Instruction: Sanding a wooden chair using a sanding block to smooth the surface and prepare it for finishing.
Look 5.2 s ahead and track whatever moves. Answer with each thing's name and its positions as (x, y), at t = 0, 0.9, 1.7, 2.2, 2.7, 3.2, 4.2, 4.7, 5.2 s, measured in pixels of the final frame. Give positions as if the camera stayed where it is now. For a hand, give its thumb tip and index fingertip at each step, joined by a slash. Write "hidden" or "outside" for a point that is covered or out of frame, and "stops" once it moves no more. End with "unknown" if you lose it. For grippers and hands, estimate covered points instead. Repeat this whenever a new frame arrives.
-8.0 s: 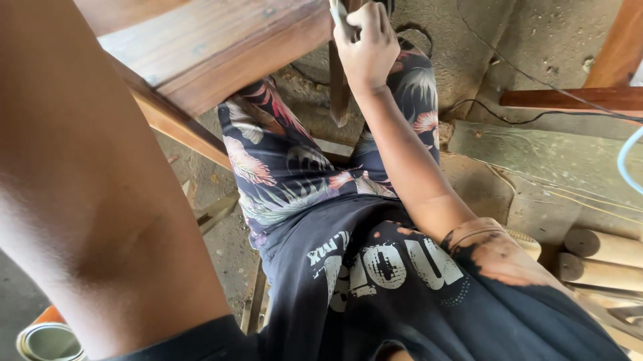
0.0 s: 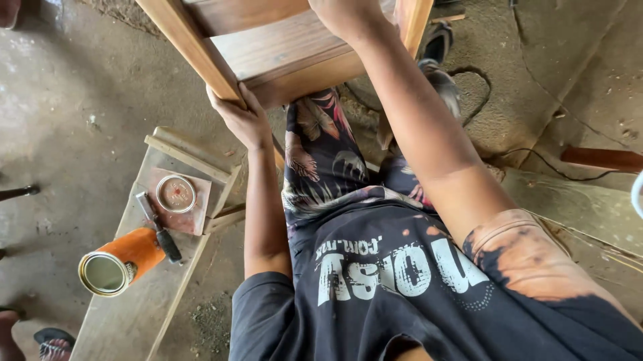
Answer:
wooden chair: (291, 35) (334, 33) (334, 32) (309, 16) (322, 9) (308, 17) (325, 34) (303, 12) (296, 10)
dark gray sandpaper pad: hidden hidden outside outside outside outside (308, 11) (216, 10) (209, 15)
left hand: (238, 83)/(201, 80) (266, 155)/(266, 154) (263, 109)/(230, 100) outside outside outside outside (145, 3)/(172, 7) outside

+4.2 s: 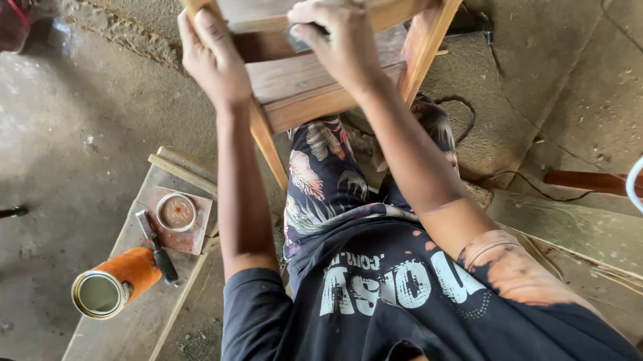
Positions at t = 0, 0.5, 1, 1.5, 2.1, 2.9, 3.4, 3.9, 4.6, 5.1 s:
wooden chair: (321, 55) (303, 37) (297, 35) (277, 45) (282, 40) (282, 38) (286, 41) (296, 41) (289, 41) (285, 40)
dark gray sandpaper pad: (306, 36) (225, 34) (217, 39) outside outside (305, 15) (265, 34) (248, 47) (263, 53) (266, 42)
left hand: (198, 15)/(213, 23) (164, 25)/(185, 30) (165, 20)/(182, 17) (158, 22)/(179, 23) (160, 22)/(181, 19) (160, 20)/(180, 17) (164, 23)/(176, 12) (166, 26)/(181, 20) (167, 23)/(181, 16) (164, 25)/(182, 22)
right hand: (291, 24)/(290, 16) (235, 36)/(223, 24) (226, 36)/(211, 19) outside (352, 0)/outside (293, 27)/outside (271, 36)/(251, 12) (254, 49)/(229, 26) (268, 67)/(251, 44) (269, 50)/(255, 47)

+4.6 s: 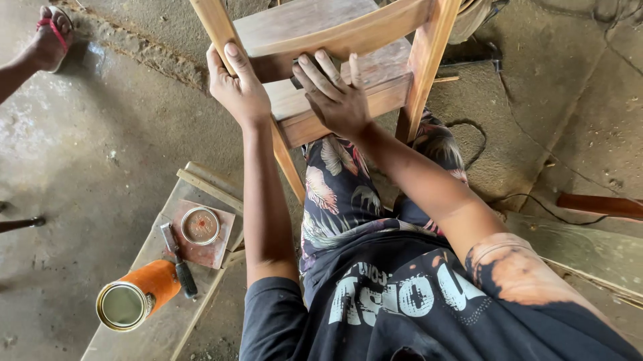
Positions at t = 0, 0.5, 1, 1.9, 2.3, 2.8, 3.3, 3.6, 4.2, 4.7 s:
wooden chair: (332, 65) (328, 64) (328, 60) (340, 50) (327, 61) (327, 56) (337, 57) (330, 54) (323, 61) (323, 58)
dark gray sandpaper pad: (302, 75) (307, 65) (308, 68) (298, 64) (377, 25) (394, 17) (392, 33) (392, 30) (411, 18) (401, 19)
left hand: (227, 48)/(235, 42) (225, 50)/(236, 47) (227, 52)/(236, 49) (227, 46)/(232, 41) (226, 50)/(235, 47) (387, 34)/(390, 14) (387, 21)/(380, 13) (380, 21)/(386, 9) (418, 30)/outside (401, 19)/outside
right hand: (305, 88)/(292, 67) (309, 73)/(297, 70) (296, 75)/(291, 74) (312, 56)/(290, 42) (379, 27)/(383, 2) (383, 35)/(395, 11) (405, 46)/(419, 10) (415, 63)/(450, 42) (406, 84)/(414, 61) (408, 86)/(417, 57)

